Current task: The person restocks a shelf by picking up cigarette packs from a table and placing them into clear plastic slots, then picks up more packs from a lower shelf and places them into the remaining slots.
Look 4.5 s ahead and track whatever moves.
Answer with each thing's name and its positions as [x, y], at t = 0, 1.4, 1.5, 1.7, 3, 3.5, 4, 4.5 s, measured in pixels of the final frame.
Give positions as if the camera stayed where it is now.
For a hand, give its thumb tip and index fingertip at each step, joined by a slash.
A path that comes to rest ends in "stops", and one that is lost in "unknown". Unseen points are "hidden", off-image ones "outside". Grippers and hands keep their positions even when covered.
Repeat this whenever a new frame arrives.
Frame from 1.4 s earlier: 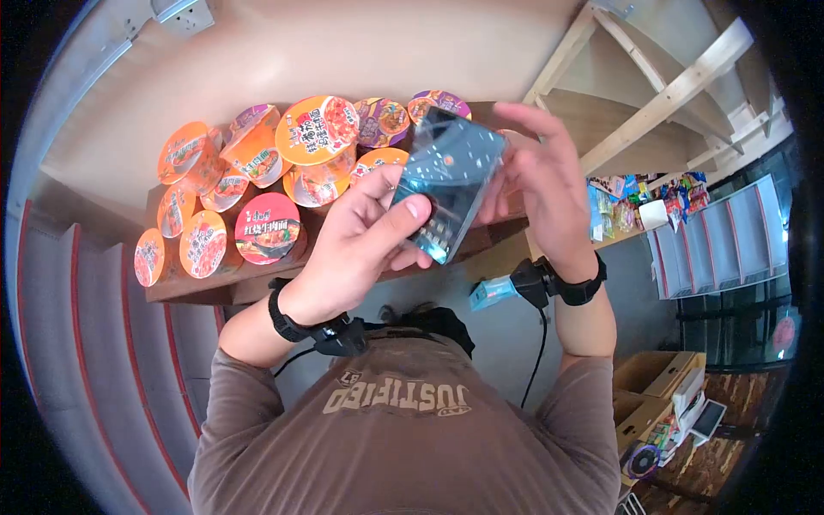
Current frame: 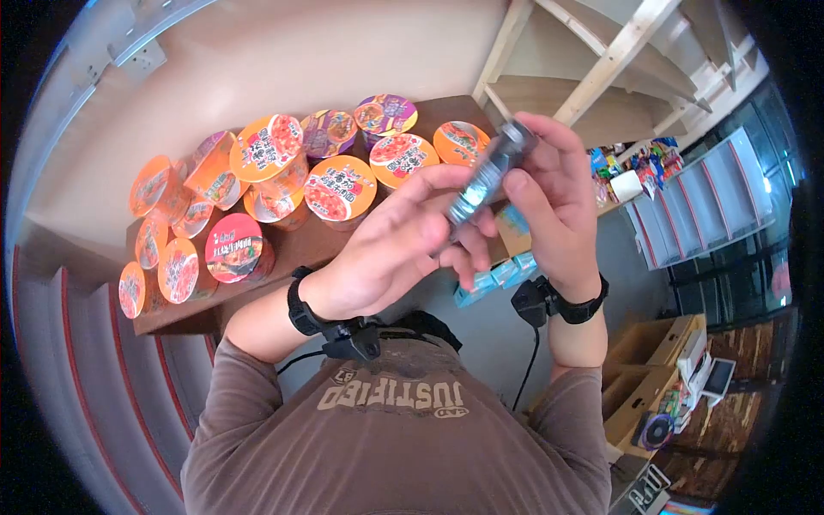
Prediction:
black starry cigarette pack: [489, 178] [592, 202] [593, 194] [577, 187] [609, 217] [622, 222] [615, 209] [597, 205]
left hand: [436, 199]/[483, 176] [565, 243]/[566, 186] [577, 252]/[563, 177] [581, 260]/[543, 163] [607, 264]/[603, 207] [597, 240]/[596, 188] [593, 229]/[580, 178] [565, 215]/[570, 155]
right hand: [510, 183]/[506, 121] [627, 152]/[562, 121] [633, 158]/[571, 114] [607, 164]/[575, 120] [622, 178]/[611, 143] [617, 225]/[637, 202] [614, 214]/[632, 193] [611, 221]/[615, 178]

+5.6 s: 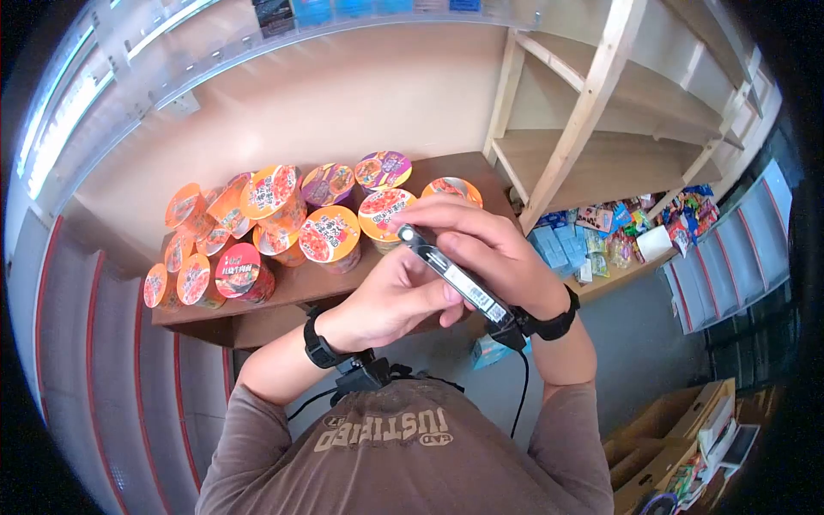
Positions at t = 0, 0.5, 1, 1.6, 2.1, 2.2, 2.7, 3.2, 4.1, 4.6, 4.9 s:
black starry cigarette pack: [456, 276] [456, 276] [441, 253] [324, 52] [224, 6] [223, 11] [234, 13] [228, 22] stops
left hand: [453, 284]/[468, 278] [456, 280]/[464, 261] [430, 263]/[456, 255] [208, 47]/[204, 36] [227, 32]/[230, 30] [225, 33]/[231, 29] [233, 27]/[236, 29] [230, 28]/[234, 29] [215, 23]/[229, 2] [223, 22]/[224, 2] [225, 21]/[226, 3]
right hand: [444, 242]/[401, 220] [437, 243]/[392, 223] [416, 217]/[388, 218] [336, 41]/[345, 21] outside [231, 4]/outside [237, 3]/outside [238, 12]/[224, 3] [241, 13]/[224, 1] [257, 5]/outside outside

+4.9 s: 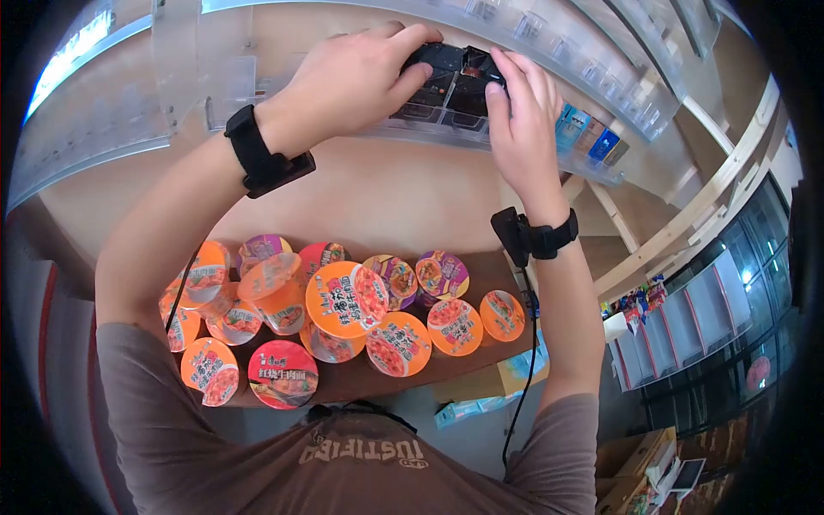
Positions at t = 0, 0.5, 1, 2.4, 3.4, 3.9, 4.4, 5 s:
left hand: [422, 68]/[432, 38] [416, 68]/[431, 38] [414, 74]/[434, 35] [520, 436]/[526, 427] [437, 417]/[433, 411] [465, 436]/[459, 434] [482, 473]/[475, 471] [485, 473]/[478, 471]
right hand: [500, 86]/[498, 53] [499, 89]/[497, 57] [512, 112]/[512, 78] [436, 505]/[433, 506] [531, 437]/[536, 433] [557, 359]/[568, 343] stops

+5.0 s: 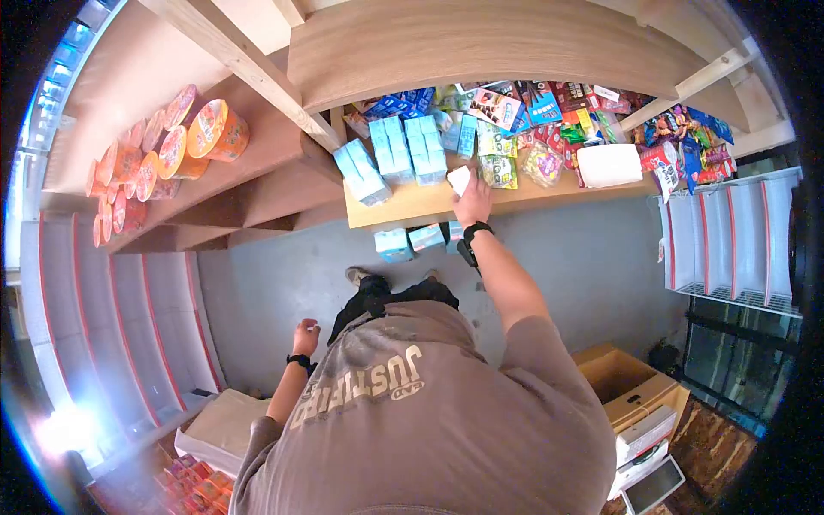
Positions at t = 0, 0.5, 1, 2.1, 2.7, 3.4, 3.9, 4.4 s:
red and gold cigarette pack: hidden hidden [397, 239] [372, 282] [326, 341] [197, 409] [175, 387] [149, 312]
white cigarette pack: [458, 180] [473, 182] [436, 244] [392, 310] [361, 341] [212, 398] [184, 371] [133, 245]
dark brown cigarette pack: hidden hidden [414, 236] [373, 295] [344, 329] [214, 392] [190, 374] [140, 253]
left hand: [317, 326]/[314, 322] [295, 292]/[294, 283] [420, 271]/[411, 205] [388, 288]/[403, 269] [339, 340]/[370, 320] [203, 406]/[203, 386] [174, 381]/[182, 364] [140, 308]/[152, 291]
right hand: [457, 193]/[476, 167] [462, 196]/[485, 172] [406, 282]/[449, 202] [394, 334]/[395, 279] [352, 373]/[332, 323] [225, 425]/[176, 399] [191, 400]/[154, 365] [135, 275]/[119, 227]

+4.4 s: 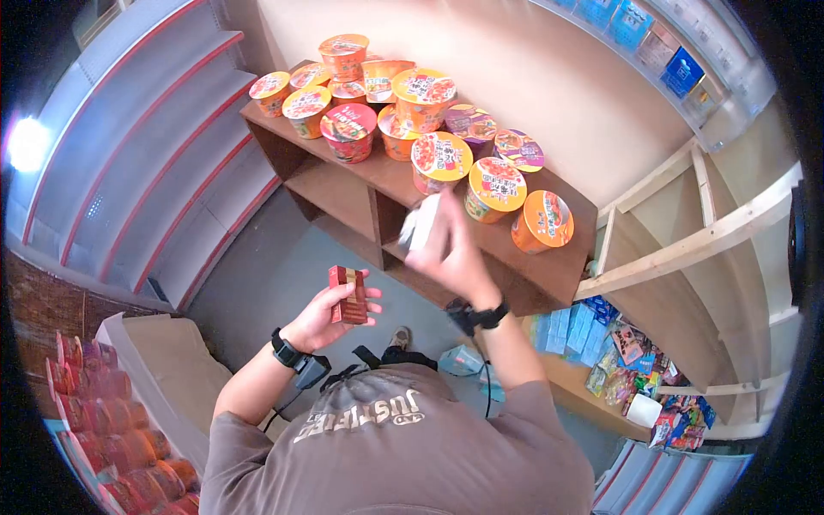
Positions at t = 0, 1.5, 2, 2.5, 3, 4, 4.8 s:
red and gold cigarette pack: [348, 295] [252, 158] [256, 113] [321, 25] outside outside outside
white cigarette pack: [426, 225] [442, 149] stops
dark brown cigarette pack: [408, 232] [491, 177] stops
left hand: [349, 283]/[369, 275] [248, 151]/[270, 144] [256, 129]/[266, 106] [316, 41]/[330, 20] outside outside outside
right hand: [411, 262]/[444, 194] [260, 139]/[263, 121] [253, 121]/[259, 96] [320, 39]/[323, 4] outside outside outside

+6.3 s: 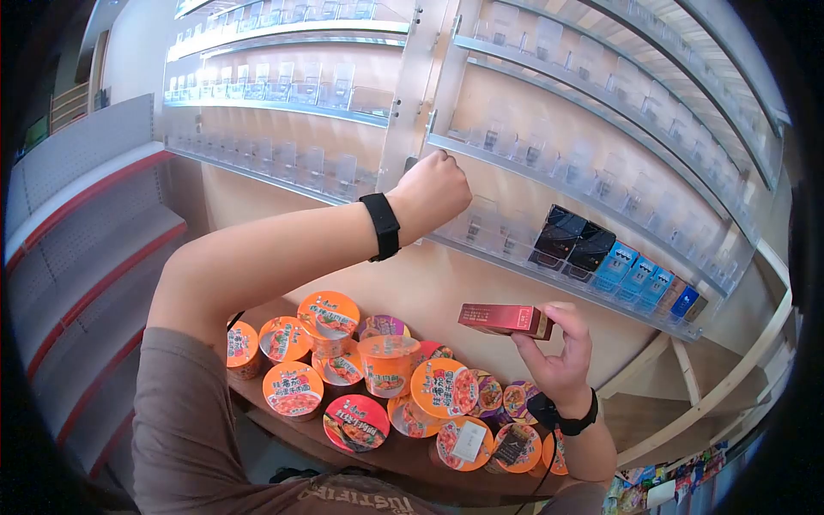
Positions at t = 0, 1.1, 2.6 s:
red and gold cigarette pack: [506, 321] [497, 236] [445, 189]
left hand: [438, 196]/[437, 195] [427, 192]/[423, 180] [415, 179]/[423, 170]
right hand: [512, 337]/[548, 309] [505, 248]/[529, 215] [462, 195]/[463, 169]

